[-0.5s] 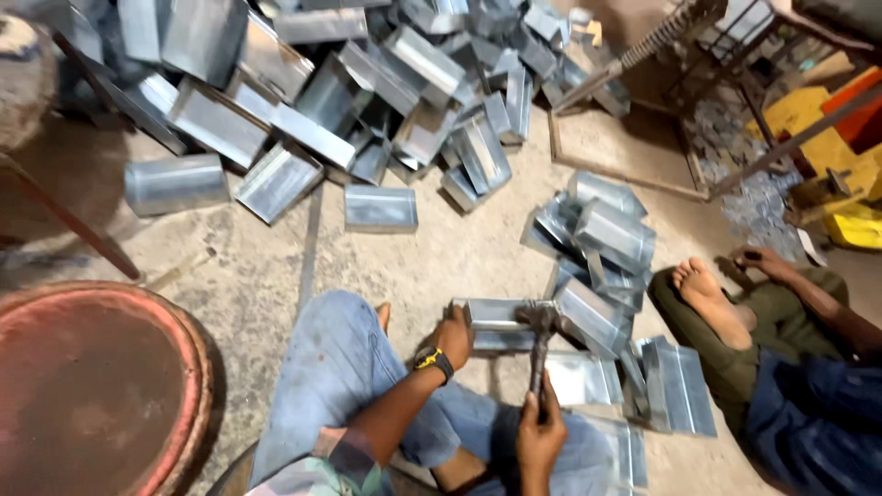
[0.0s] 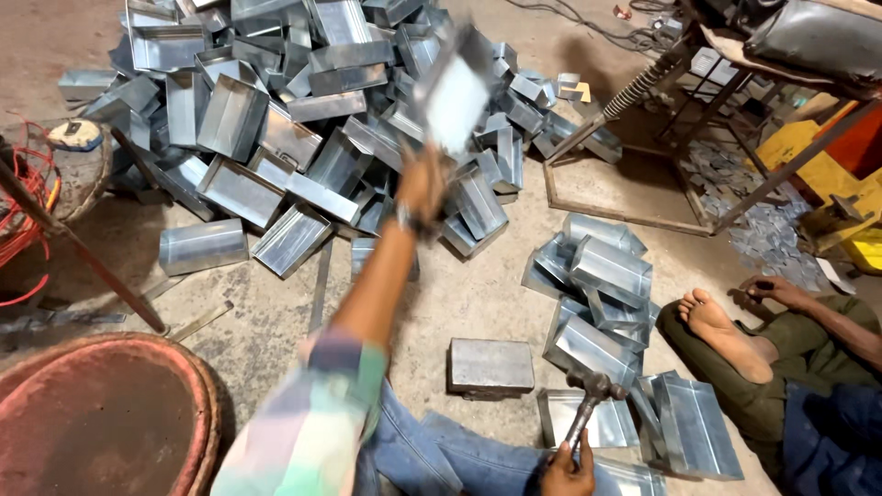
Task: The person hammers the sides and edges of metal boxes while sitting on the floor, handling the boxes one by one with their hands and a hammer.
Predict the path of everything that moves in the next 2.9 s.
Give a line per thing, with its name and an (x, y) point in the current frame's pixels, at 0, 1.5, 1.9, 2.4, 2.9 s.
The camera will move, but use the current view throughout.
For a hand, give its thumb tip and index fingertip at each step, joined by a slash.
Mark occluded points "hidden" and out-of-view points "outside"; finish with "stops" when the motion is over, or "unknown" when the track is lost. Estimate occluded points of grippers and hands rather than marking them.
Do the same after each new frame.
ball-peen hammer: (583, 412) (587, 398) (622, 411) (580, 390) (602, 376)
open sheet-metal box: (590, 419) (591, 409) (558, 389) (492, 355) (496, 345)
left hand: (432, 155)/(436, 141) (554, 415)/(555, 413) (540, 382)/(536, 380) (480, 359)/(481, 347) (502, 345)/(499, 307)
right hand: (563, 438)/(585, 425) (566, 429)/(586, 418) (582, 439)/(608, 430) (559, 424)/(581, 409) (565, 418)/(587, 402)

